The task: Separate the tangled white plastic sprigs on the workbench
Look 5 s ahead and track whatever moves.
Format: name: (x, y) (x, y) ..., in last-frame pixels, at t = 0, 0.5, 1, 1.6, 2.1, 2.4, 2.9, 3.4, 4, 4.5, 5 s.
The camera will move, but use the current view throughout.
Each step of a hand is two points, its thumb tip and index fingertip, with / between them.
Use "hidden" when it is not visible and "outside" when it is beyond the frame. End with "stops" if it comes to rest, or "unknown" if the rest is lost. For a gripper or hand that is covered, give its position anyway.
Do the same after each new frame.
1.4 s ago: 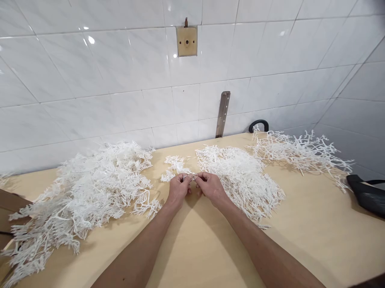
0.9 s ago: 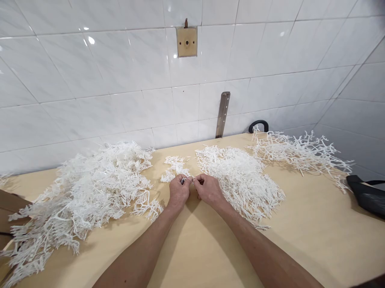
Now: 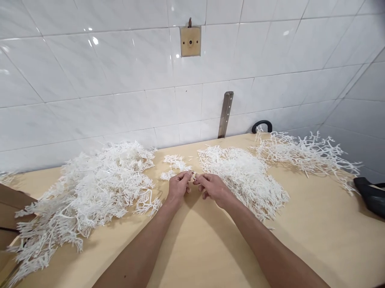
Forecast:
left hand: (194, 171)/(193, 180) (196, 172)/(194, 182) (197, 175)/(192, 184) (201, 175)/(193, 184) (199, 177)/(198, 185) (200, 176)/(201, 180) (201, 178)/(204, 177) (200, 177)/(202, 177) (200, 180)/(204, 183) (202, 184)/(205, 182) (202, 182)/(201, 186)
right hand: (194, 176)/(195, 184) (195, 178)/(196, 183) (196, 180)/(198, 186) (206, 176)/(205, 180) (233, 160)/(231, 157) (202, 178)/(201, 181) (199, 175)/(200, 180) (198, 173)/(199, 181) (200, 179)/(199, 180) (200, 179)/(200, 181) (201, 180)/(202, 183)

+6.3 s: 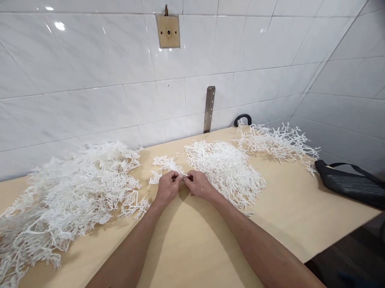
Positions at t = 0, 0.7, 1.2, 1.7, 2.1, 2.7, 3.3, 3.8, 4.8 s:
left hand: (183, 175)/(181, 180) (178, 169)/(174, 177) (177, 168)/(173, 178) (180, 171)/(178, 179) (181, 173)/(182, 178) (176, 172)/(175, 179) (178, 168)/(175, 178) (178, 171)/(178, 179) (180, 170)/(178, 178)
right hand: (184, 180)/(188, 183) (191, 170)/(190, 173) (188, 167)/(187, 169) (181, 176)/(183, 181) (181, 177)/(185, 185) (184, 179)/(185, 183) (178, 178)/(183, 182) (176, 176)/(180, 183) (196, 167)/(198, 169)

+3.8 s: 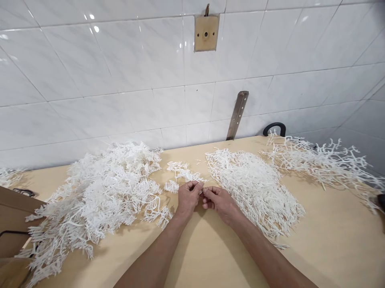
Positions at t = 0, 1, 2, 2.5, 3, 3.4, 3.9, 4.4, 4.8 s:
branched white plastic sprig: (192, 176) (192, 176) (203, 188) (204, 186) (205, 188) (201, 188) (203, 189) (203, 189) (200, 190)
left hand: (203, 183)/(202, 191) (205, 183)/(203, 190) (203, 191)/(200, 198) (204, 180)/(201, 192) (205, 181)/(203, 183) (198, 177)/(196, 183) (201, 179)/(200, 185) (197, 178)/(194, 173) (195, 178)/(189, 171)
right hand: (201, 188)/(203, 196) (222, 181)/(223, 182) (207, 183)/(206, 184) (207, 184)/(210, 182) (206, 183)/(207, 181) (205, 185)/(208, 184) (207, 184)/(209, 189) (204, 189)/(203, 185) (203, 188)/(205, 190)

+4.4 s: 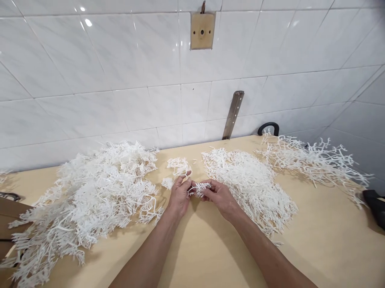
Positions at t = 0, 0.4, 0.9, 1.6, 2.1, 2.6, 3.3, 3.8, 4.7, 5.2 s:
branched white plastic sprig: (199, 189) (196, 190) (201, 189) (201, 184) (202, 184) (199, 184) (199, 183) stops
left hand: (194, 178)/(190, 173) (192, 178)/(185, 170) (200, 180)/(196, 189) (203, 184)/(198, 189) (204, 188)/(203, 189) (203, 184)/(197, 191) (205, 187)/(200, 193) (205, 187)/(198, 192) stops
right hand: (201, 189)/(199, 185) (199, 188)/(202, 190) (204, 183)/(205, 183) (209, 181)/(210, 180) (209, 179)/(207, 185) (207, 185)/(203, 187) (207, 184)/(206, 186) (207, 186)/(206, 190) (216, 182)/(214, 184) (216, 179)/(213, 180)

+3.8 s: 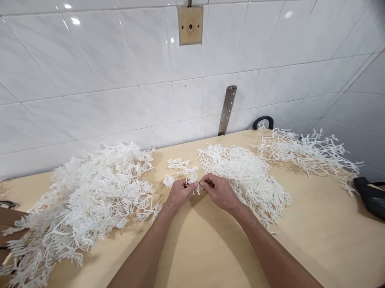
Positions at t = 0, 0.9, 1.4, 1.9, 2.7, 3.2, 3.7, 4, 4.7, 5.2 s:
left hand: (200, 184)/(194, 189) (200, 184)/(194, 190) (198, 182)/(193, 190) (199, 185)/(195, 192) (197, 188)/(194, 193) (198, 184)/(198, 188) (201, 183)/(196, 190) (200, 183)/(193, 190) (197, 188)/(195, 193) (192, 175)/(195, 182)
right hand: (202, 183)/(201, 186) (211, 178)/(210, 180) (210, 176)/(209, 177) (202, 185)/(199, 186) (203, 186)/(203, 189) (217, 177)/(217, 179) (205, 180)/(203, 184) (200, 185)/(200, 189) (203, 187)/(202, 191) (226, 171)/(227, 171)

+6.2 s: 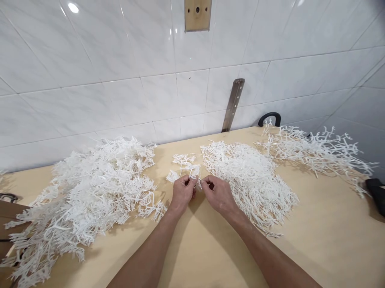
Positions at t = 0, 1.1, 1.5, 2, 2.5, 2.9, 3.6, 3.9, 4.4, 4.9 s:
left hand: (199, 176)/(194, 188) (200, 182)/(196, 191) (200, 184)/(196, 191) (200, 181)/(194, 188) (199, 181)/(196, 186) (197, 182)/(194, 186) (197, 183)/(196, 188) (196, 186)/(194, 189) (198, 181)/(195, 186) (197, 177)/(194, 184)
right hand: (203, 181)/(203, 188) (206, 181)/(203, 185) (206, 182)/(203, 185) (223, 174)/(220, 174) (203, 180)/(202, 184) (204, 181)/(202, 185) (205, 183)/(202, 187) (205, 185)/(203, 188) (209, 179)/(209, 182) (210, 177)/(209, 176)

